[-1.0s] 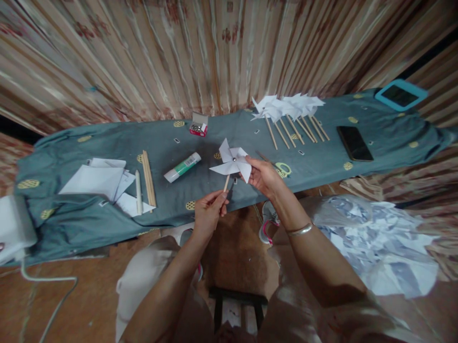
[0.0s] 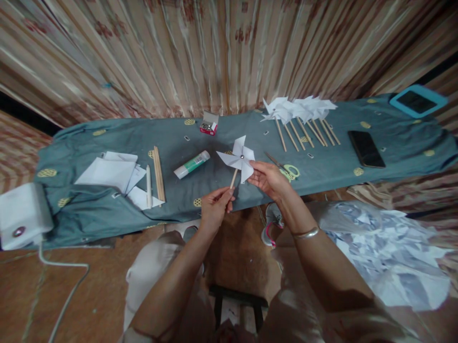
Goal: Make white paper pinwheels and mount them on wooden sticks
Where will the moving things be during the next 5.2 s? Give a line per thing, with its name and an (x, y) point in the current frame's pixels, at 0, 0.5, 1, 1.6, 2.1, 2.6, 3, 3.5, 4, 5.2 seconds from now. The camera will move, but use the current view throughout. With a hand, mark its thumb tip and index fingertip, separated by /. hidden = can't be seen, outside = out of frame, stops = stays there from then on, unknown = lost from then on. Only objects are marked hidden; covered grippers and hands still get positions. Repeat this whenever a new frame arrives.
white paper pinwheel on wooden stick: (240, 160) (240, 160) (241, 160) (247, 162) (248, 161) (251, 164) (246, 164) (241, 162) (243, 161) (246, 162)
right hand: (248, 163)/(249, 165) (245, 163)/(249, 165) (265, 150)/(267, 157) (261, 151)/(264, 152) (255, 155)/(256, 154) (254, 159)/(256, 159) (248, 162)/(249, 160) (241, 162)/(243, 159) (241, 163)/(244, 159) (253, 151)/(254, 154)

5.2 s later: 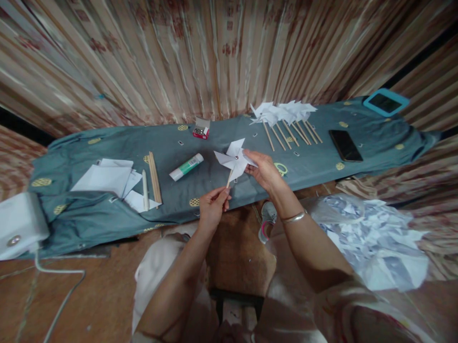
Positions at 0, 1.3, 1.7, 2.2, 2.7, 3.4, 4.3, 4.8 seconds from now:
right hand: (242, 151)/(243, 154) (238, 158)/(242, 162) (237, 161)/(243, 166) (233, 163)/(239, 168) (228, 164)/(235, 171) (240, 155)/(241, 167) (245, 152)/(247, 153) (243, 153)/(248, 157)

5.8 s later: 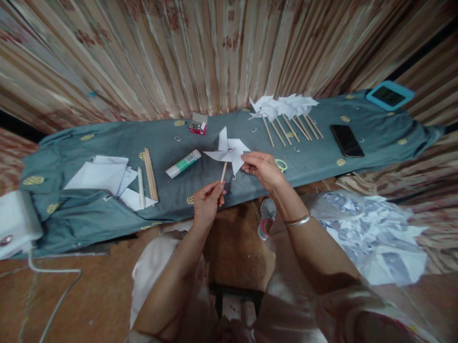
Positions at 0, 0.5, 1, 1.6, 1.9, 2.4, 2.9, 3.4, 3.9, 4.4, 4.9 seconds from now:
white paper pinwheel on wooden stick: (229, 153) (228, 153) (227, 153) (228, 154) (229, 154) (254, 139) (255, 140) (247, 142) (242, 139) (241, 138) (239, 137)
left hand: (226, 183)/(226, 182) (226, 182)/(226, 182) (225, 182)/(225, 182) (226, 182)/(226, 182) (228, 185)/(227, 185) (249, 171)/(246, 174) (247, 168)/(246, 171) (240, 169)/(239, 171) (237, 167)/(236, 169) (235, 166)/(234, 168) unknown
right hand: (237, 157)/(242, 160) (232, 162)/(238, 166) (226, 163)/(230, 170) (253, 145)/(254, 155) (251, 141)/(252, 149) (267, 128)/(261, 139) (268, 134)/(268, 143) (258, 139)/(260, 148) (249, 143)/(251, 151) (243, 146)/(245, 153) (244, 143)/(242, 152)

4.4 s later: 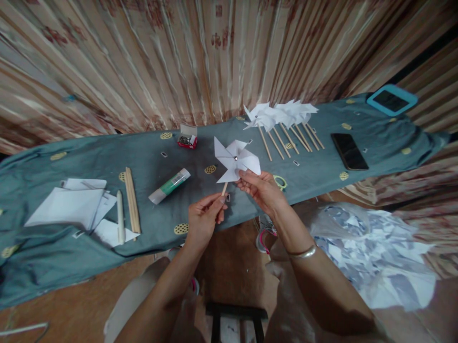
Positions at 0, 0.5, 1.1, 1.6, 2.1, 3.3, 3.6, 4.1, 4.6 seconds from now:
white paper pinwheel on wooden stick: (235, 162) (233, 161) (239, 166) (240, 166) (227, 154) (207, 147) (254, 92) (248, 111) hidden
right hand: (237, 173)/(240, 177) (238, 171)/(237, 177) (251, 160)/(250, 164) (252, 159)/(251, 166) (240, 170)/(235, 176) (203, 208)/(210, 208) (247, 162)/(251, 166) (254, 148)/(255, 149) unknown

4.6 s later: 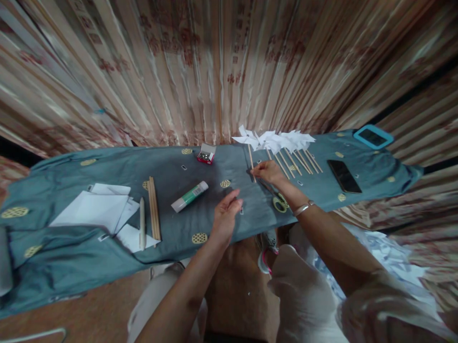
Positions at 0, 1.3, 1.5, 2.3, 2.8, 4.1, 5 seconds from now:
white paper pinwheel on wooden stick: hidden (232, 141) (233, 141) (239, 143) (258, 125) (263, 146) (263, 147)
white paper pinwheel on wooden stick: (265, 144) (268, 139) (271, 136) (270, 146) stops
left hand: (246, 200)/(240, 192) (246, 192)/(244, 196) (246, 192)/(244, 196) (251, 194)/(249, 198) (252, 194)/(250, 195) (250, 198)/(248, 199) (238, 210)/(238, 220)

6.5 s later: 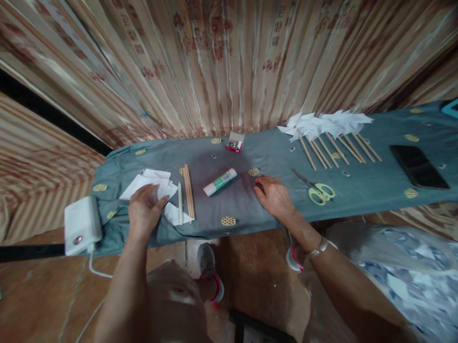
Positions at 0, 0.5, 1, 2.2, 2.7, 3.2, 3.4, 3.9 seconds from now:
white square paper sheet: (145, 187) (144, 189) (142, 188) (257, 200) (266, 197) (266, 199) (263, 200) (259, 200)
left hand: (167, 196)/(160, 188) (153, 196)/(156, 194) (151, 195)/(150, 193) (258, 214)/(262, 213) (263, 209)/(263, 201) (254, 204)/(258, 201) (253, 205)/(254, 197) (269, 227)/(275, 211)

